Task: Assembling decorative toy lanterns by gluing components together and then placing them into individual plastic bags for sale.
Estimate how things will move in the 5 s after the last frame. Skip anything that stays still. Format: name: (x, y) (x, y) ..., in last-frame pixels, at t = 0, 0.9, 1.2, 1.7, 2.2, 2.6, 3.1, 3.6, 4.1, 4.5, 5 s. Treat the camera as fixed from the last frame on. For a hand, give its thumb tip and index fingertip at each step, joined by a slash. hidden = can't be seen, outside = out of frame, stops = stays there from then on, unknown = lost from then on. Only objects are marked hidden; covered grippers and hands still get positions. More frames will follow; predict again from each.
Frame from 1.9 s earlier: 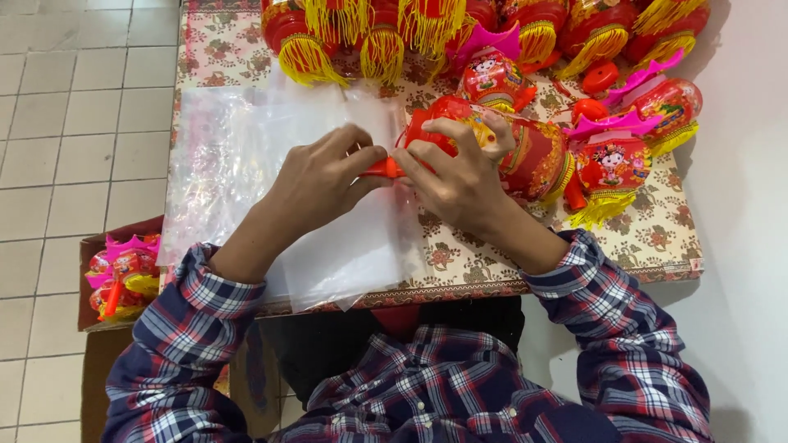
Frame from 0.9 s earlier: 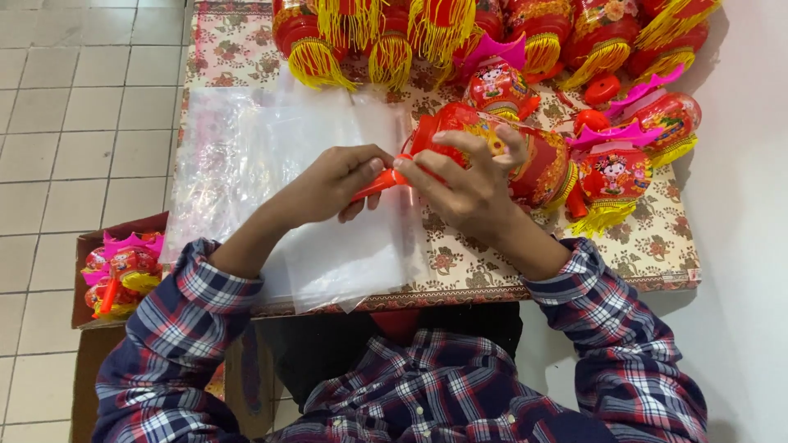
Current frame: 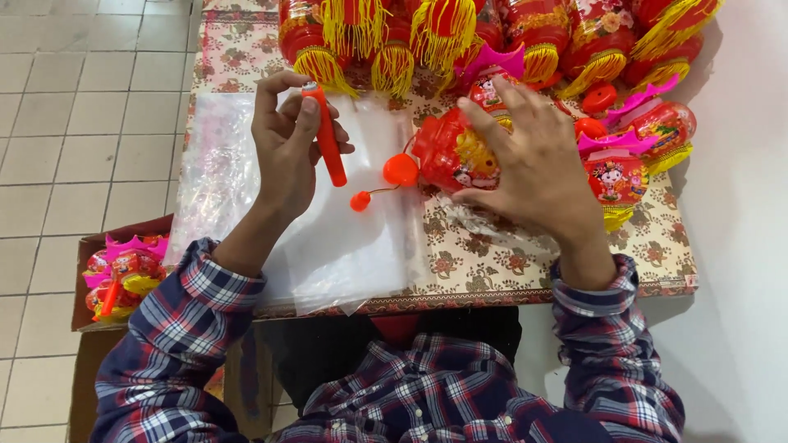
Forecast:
large red toy lantern: (490, 153) (404, 127) (399, 114) (417, 114) stops
orange lantern handle tube: (326, 135) (301, 139) (315, 143) (387, 189) (404, 212) (400, 204) (474, 259) (453, 224) (456, 212) (334, 174) (287, 190)
blue and white battery: (309, 87) (295, 92) (318, 98) (411, 182) (484, 203) (549, 219) (542, 214) stops
blue and white battery: hidden hidden hidden hidden hidden hidden hidden hidden (578, 221) (559, 217) (558, 216)
left hand: (314, 98)/(306, 86) (289, 100)/(293, 89) (316, 106)/(317, 96) (404, 184)/(413, 178) (416, 208)/(427, 204) (411, 193)/(424, 204) (481, 271)/(481, 258) (489, 257)/(481, 260) (459, 230)/(466, 191) (366, 183)/(333, 170) (281, 210)/(280, 195)
right hand: (447, 200)/(465, 101) (399, 183)/(384, 101) (408, 160)/(387, 94) (416, 188)/(413, 178) (498, 209)/(509, 195) (557, 228)/(567, 217) (484, 267)/(458, 263) (486, 265)/(466, 275) (583, 238)/(583, 229) (541, 235)/(551, 223) (532, 220)/(546, 198)

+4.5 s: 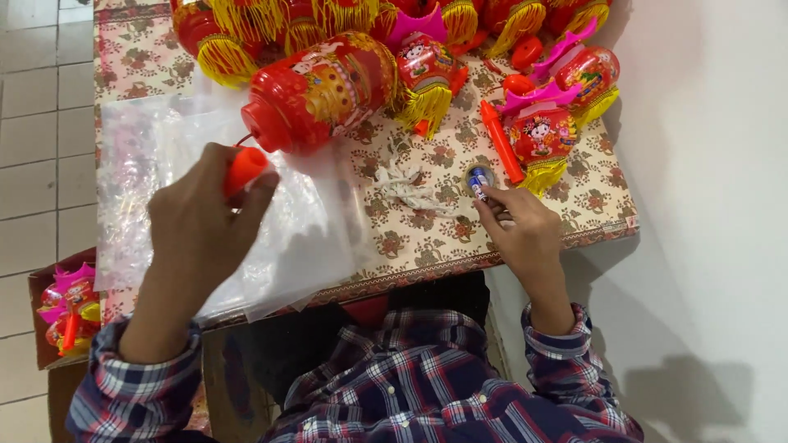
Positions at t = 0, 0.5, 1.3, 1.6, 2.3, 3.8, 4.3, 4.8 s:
orange lantern handle tube: (243, 174) (207, 196) (240, 226) (256, 227) (277, 242) (292, 233) (289, 209) (293, 212)
left hand: (280, 178)/(242, 170) (204, 218)/(201, 202) (281, 228)/(264, 238) (271, 224)/(264, 207) (278, 237)/(296, 228) (290, 238)/(286, 219) (303, 216)/(277, 197) (311, 219)/(286, 199)
right hand: (477, 203)/(484, 190) (462, 189)/(473, 166) (281, 242)/(270, 221) (300, 213)/(290, 189) (303, 235)/(292, 230) (311, 243)/(317, 222) (324, 216)/(324, 192) (330, 213)/(324, 190)

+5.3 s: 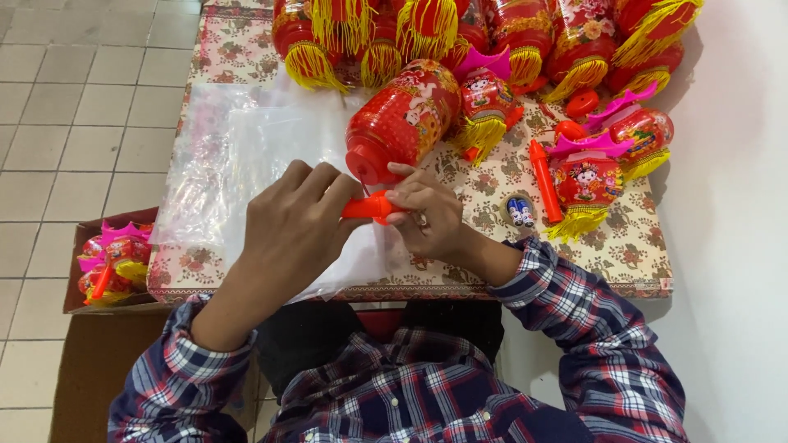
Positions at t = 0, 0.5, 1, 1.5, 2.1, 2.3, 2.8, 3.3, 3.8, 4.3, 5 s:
large red toy lantern: (403, 121) (403, 121) (403, 121) (403, 121) (395, 115) (388, 121) (389, 147) (228, 136) (307, 175) (385, 216) (382, 220)
orange lantern handle tube: (353, 209) (355, 200) (362, 196) (360, 194) (300, 164) (296, 162) (290, 164) (255, 179) (221, 193) (319, 204) (310, 191)
white stringy rag: hidden hidden hidden hidden hidden hidden hidden (432, 216) (454, 236) (417, 212) hidden
left hand: (369, 213)/(352, 194) (371, 206)/(352, 191) (373, 203)/(353, 178) (365, 194)/(357, 175) (298, 176)/(311, 141) (302, 183)/(305, 171) (381, 199)/(336, 133) (200, 172)/(140, 157) (246, 192)/(238, 157) (363, 204)/(336, 168) (334, 198)/(328, 162)
right hand: (389, 222)/(385, 198) (389, 210)/(388, 190) (385, 207)/(386, 188) (386, 195)/(382, 181) (390, 182)/(385, 102) (380, 178)/(404, 92) (393, 197)/(425, 94) (428, 255)/(414, 215) (449, 223)/(457, 235) (391, 247)/(410, 158) (412, 266)/(423, 174)

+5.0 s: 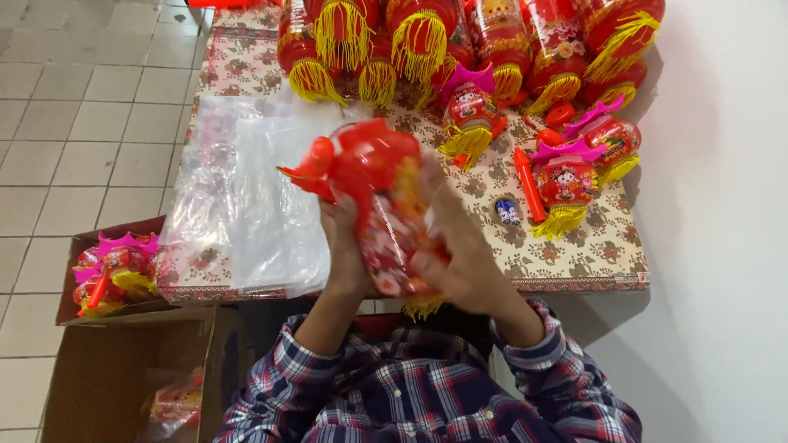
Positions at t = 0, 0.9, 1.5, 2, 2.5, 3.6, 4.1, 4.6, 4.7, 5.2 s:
large red toy lantern: (388, 212) (408, 224) (451, 276) (441, 282) (445, 268) (387, 228) (455, 270) (382, 248) (393, 260) (409, 274)
orange lantern handle tube: (320, 188) (347, 204) (402, 238) (382, 232) (381, 242) (322, 222) (386, 248) (312, 231) (328, 232) (336, 243)
white stringy rag: hidden (429, 249) (499, 215) (496, 215) (493, 216) (429, 245) (514, 195) (441, 249) (427, 284) (453, 260)
left hand: (344, 192)/(335, 164) (410, 251)/(383, 198) (455, 299)/(426, 206) (409, 253)/(413, 218) (444, 301)/(414, 195) (347, 226)/(339, 211) (413, 256)/(436, 241) (398, 236)/(406, 206) (402, 227)/(409, 204) (384, 217)/(390, 211)
right hand: (416, 251)/(426, 167) (405, 302)/(380, 274) (516, 205)/(493, 187) (488, 265)/(478, 195) (508, 225)/(481, 185) (404, 349)/(390, 290) (531, 208)/(499, 158) (417, 359)/(404, 294) (436, 337)/(428, 271) (478, 274)/(465, 208)

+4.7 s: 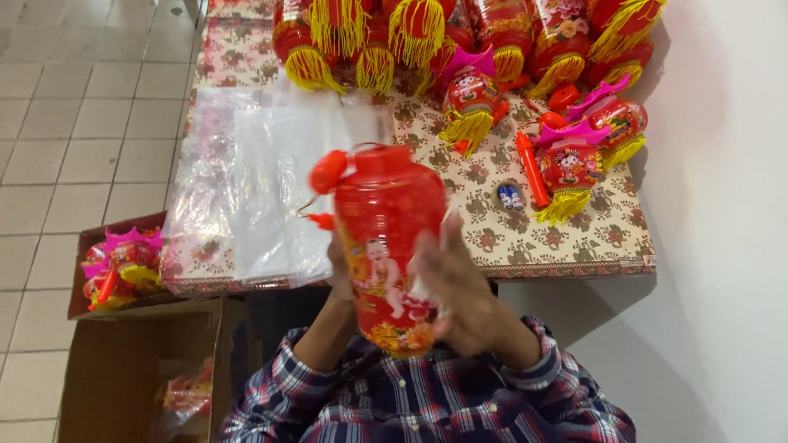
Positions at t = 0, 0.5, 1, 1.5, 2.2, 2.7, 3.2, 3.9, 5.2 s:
large red toy lantern: (392, 250) (408, 263) (436, 236) (421, 236) (449, 256) (452, 279) (451, 232) (383, 178) (134, 188)
orange lantern handle tube: (326, 223) (336, 233) (372, 241) (357, 245) (381, 276) (379, 268) (384, 255) (321, 220) hidden
white stringy rag: (425, 273) (451, 249) (478, 224) (459, 223) (490, 181) (476, 192) (534, 200) hidden (441, 172)
clear plastic bag: (283, 191) (283, 191) (283, 191) (283, 191) (283, 191) (283, 191) (283, 191) (283, 191) (305, 185)
left hand: (401, 217)/(408, 193) (382, 207)/(389, 201) (404, 265)/(392, 193) (398, 249)/(399, 207) (440, 309)/(409, 198) (418, 315)/(434, 255) (452, 288)/(413, 170) (348, 205)/(355, 156) (103, 241)/(117, 181)
right hand: (434, 326)/(426, 260) (477, 262)/(464, 195) (454, 247)/(482, 177) (457, 287)/(478, 172) (509, 209)/(477, 163) (524, 219)/(465, 173) (571, 218)/(558, 180) (425, 240)/(428, 148) (350, 212)/(350, 210)

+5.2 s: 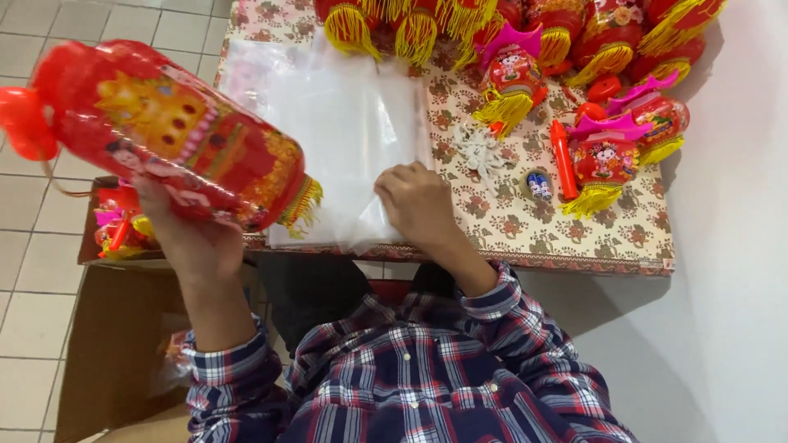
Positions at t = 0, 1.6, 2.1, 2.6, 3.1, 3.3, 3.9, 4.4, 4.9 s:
large red toy lantern: (179, 138) (153, 208) (132, 239) (285, 317) (304, 307) (290, 318) (342, 254) (297, 230) (316, 183)
orange lantern handle tube: hidden (89, 258) (70, 298) (204, 363) (286, 332) (255, 317) (287, 300) hidden hidden
clear plastic bag: (345, 154) hidden (342, 171) (329, 153) (329, 173) (318, 171) (329, 150) (335, 169) (337, 148)
left hand: (150, 187)/(158, 129) (110, 251)/(134, 185) (87, 290)/(109, 216) (259, 397)/(257, 255) (320, 352)/(310, 250) (303, 373)/(312, 234) (340, 330)/(303, 205) (348, 245)/(270, 178) (331, 214)/(305, 153)

